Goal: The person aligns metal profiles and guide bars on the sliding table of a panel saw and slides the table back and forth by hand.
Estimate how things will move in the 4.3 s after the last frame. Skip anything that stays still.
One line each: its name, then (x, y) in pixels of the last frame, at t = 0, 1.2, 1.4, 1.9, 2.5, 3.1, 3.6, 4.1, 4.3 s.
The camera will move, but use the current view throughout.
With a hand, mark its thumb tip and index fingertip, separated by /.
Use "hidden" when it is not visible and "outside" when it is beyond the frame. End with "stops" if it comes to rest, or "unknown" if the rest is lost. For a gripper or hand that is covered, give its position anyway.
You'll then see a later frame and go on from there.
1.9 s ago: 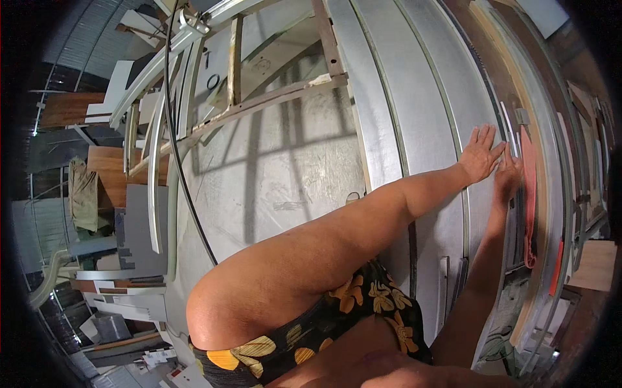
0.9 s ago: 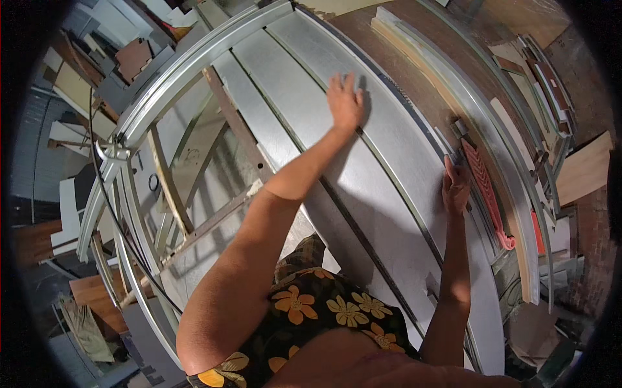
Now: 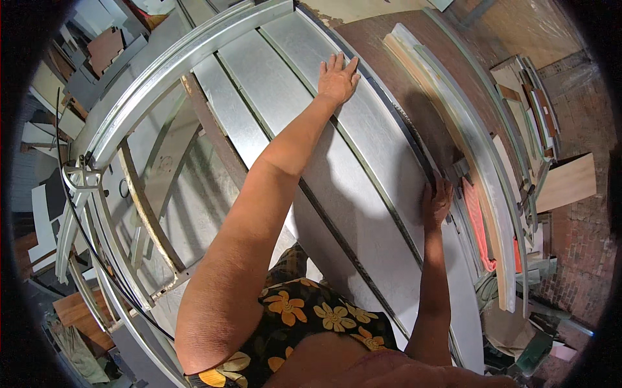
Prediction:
long dark grey strip: (410, 136) (349, 59) (317, 38) (327, 23) outside outside (369, 45) outside outside
left hand: (358, 75)/(355, 58) (349, 75)/(355, 50) (341, 72)/(332, 40) (345, 63)/(331, 34) (334, 70)/(325, 42) (342, 65)/(325, 44) (433, 252)/(425, 211) (282, 342)/(249, 336) (248, 366)/(224, 356)
right hand: (430, 185)/(436, 171) (367, 76)/(367, 64) (347, 58)/(349, 53) (338, 33)/(343, 25) outside outside (387, 41)/(396, 36) (144, 272)/(147, 255) (142, 311)/(144, 298)

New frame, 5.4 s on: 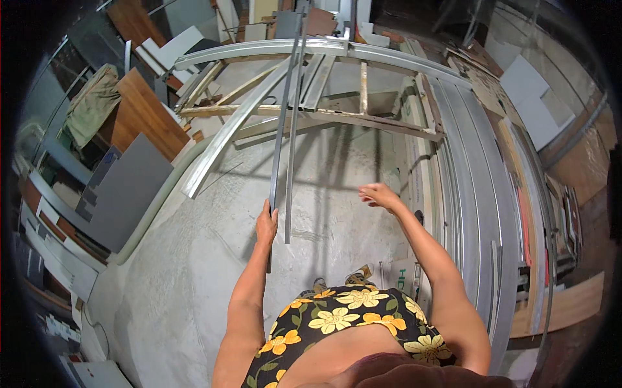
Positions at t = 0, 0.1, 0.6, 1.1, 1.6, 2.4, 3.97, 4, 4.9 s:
aluminium sliding saw table: (486, 233) (486, 233) (486, 233) (504, 308) (501, 342) (486, 323) (474, 386) (474, 387) outside
long dark grey strip: (282, 126) (284, 122) (300, 107) (326, 99) (264, 255) stops
left hand: (277, 211)/(267, 199) (280, 205)/(271, 193) (286, 195)/(275, 185) (303, 196)/(283, 184) (438, 273)/(430, 254) (459, 264)/(442, 274) (449, 328)/(434, 331) (449, 331)/(434, 333) (439, 368)/(424, 367)
right hand: (361, 189)/(357, 190) (384, 203)/(381, 204) (423, 278)/(421, 275) (444, 323)/(451, 319) (442, 343)/(463, 334) unknown

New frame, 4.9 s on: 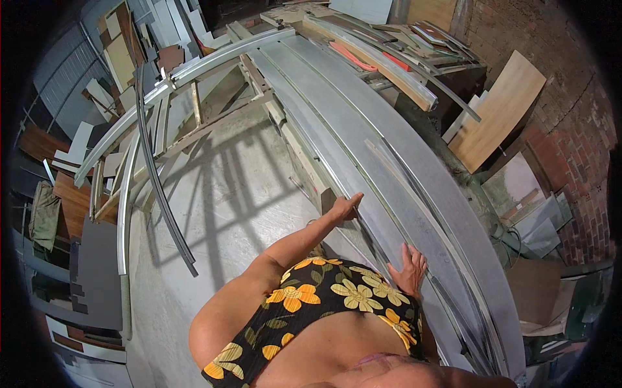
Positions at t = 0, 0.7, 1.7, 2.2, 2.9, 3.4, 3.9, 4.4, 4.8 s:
aluminium sliding saw table: (406, 199) (413, 201) (411, 218) (433, 239) (424, 250) (417, 236) (420, 221) (417, 199) (407, 184)
long pale beige strip: (443, 238) (443, 238) (443, 238) (443, 238) (533, 332) (526, 300) (524, 269) (481, 214) (447, 169)
left hand: (360, 193)/(353, 208) (374, 217)/(367, 229) (383, 236)/(374, 241) (378, 221)/(370, 232) (358, 204)/(350, 214) (365, 214)/(359, 222) (367, 216)/(341, 211) (375, 210)/(361, 191) (394, 188)/(392, 171)
right hand: (390, 267)/(406, 245) (401, 289)/(416, 268) (409, 303)/(424, 283) (412, 293)/(426, 280) (495, 340)/(503, 329) (505, 329)/(510, 318) (503, 274)/(508, 261) (461, 217)/(464, 205) (438, 184)/(441, 173)

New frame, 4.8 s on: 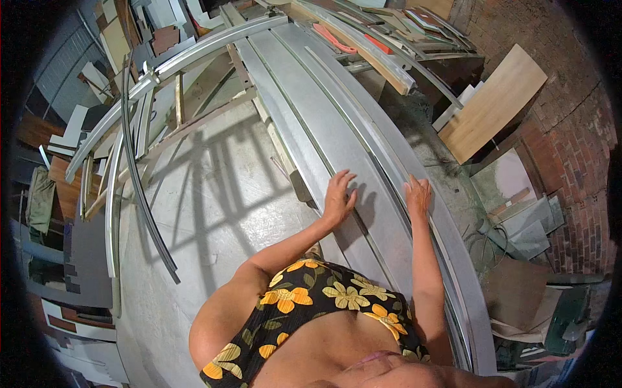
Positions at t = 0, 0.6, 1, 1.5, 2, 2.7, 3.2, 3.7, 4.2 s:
long pale beige strip: (408, 179) (412, 187) (414, 196) (404, 176) (409, 182) (405, 171) (406, 171) (431, 196) (431, 196)
left hand: (353, 191)/(352, 175) (404, 203)/(407, 178) (414, 213)/(411, 186) (418, 208)/(415, 184) (416, 196)/(412, 172) (406, 176)/(401, 152) unknown
right hand: (406, 186)/(411, 175) (451, 283)/(458, 276) (451, 280)/(458, 275) (423, 231)/(430, 221) (446, 277)/(452, 268) (440, 256)/(445, 247) (437, 245)/(446, 234) (535, 342)/(579, 286) (528, 360)/(574, 312)

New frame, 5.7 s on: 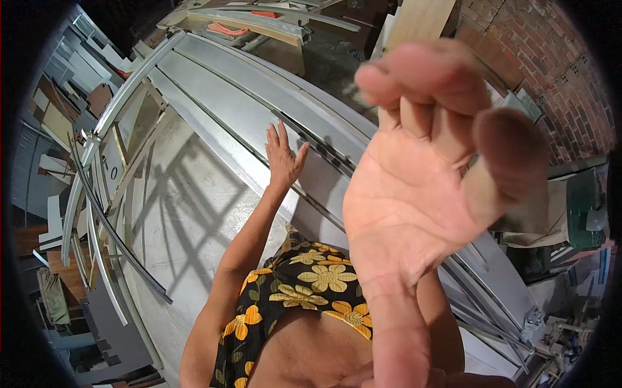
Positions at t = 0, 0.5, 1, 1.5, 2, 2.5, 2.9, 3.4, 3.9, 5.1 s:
aluminium sliding saw table: (326, 150) (326, 150) (326, 150) (326, 150) (326, 150) (326, 150) (326, 150) (326, 150) (326, 150) (262, 76)
long pale beige strip: (355, 126) (355, 126) (355, 126) (355, 126) (331, 113) (330, 109) (327, 102) (325, 98) (326, 99) (325, 104)
right hand: (362, 340)/(418, 79) (379, 359)/(389, 139) (345, 294)/(382, 105) (397, 176)/(404, 151) (421, 199)/(422, 185) (420, 191)/(420, 176) (418, 187)/(418, 172) (438, 208)/(440, 196) (433, 202)/(435, 191) (432, 197)/(433, 187)

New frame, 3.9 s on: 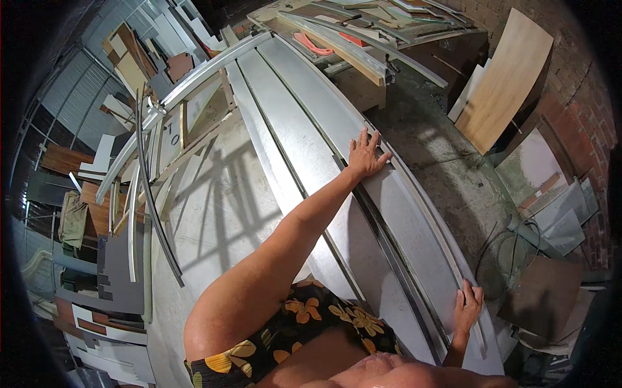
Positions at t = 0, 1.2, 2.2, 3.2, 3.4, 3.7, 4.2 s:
aluminium sliding saw table: (347, 184) (336, 183) (332, 178) (326, 164) (324, 163) stops
long pale beige strip: (391, 157) (388, 157) (385, 153) (376, 137) (372, 135) (371, 132) (367, 127)
left hand: (390, 155)/(376, 132) (280, 146)/(257, 143) (278, 145)/(258, 142) (277, 138)/(257, 136) stops
right hand: (459, 293)/(466, 282) (460, 287)/(466, 277) (459, 277)/(463, 267) (446, 242)/(450, 232) (440, 233)/(444, 222) (432, 218)/(436, 206) (427, 206)/(430, 195)

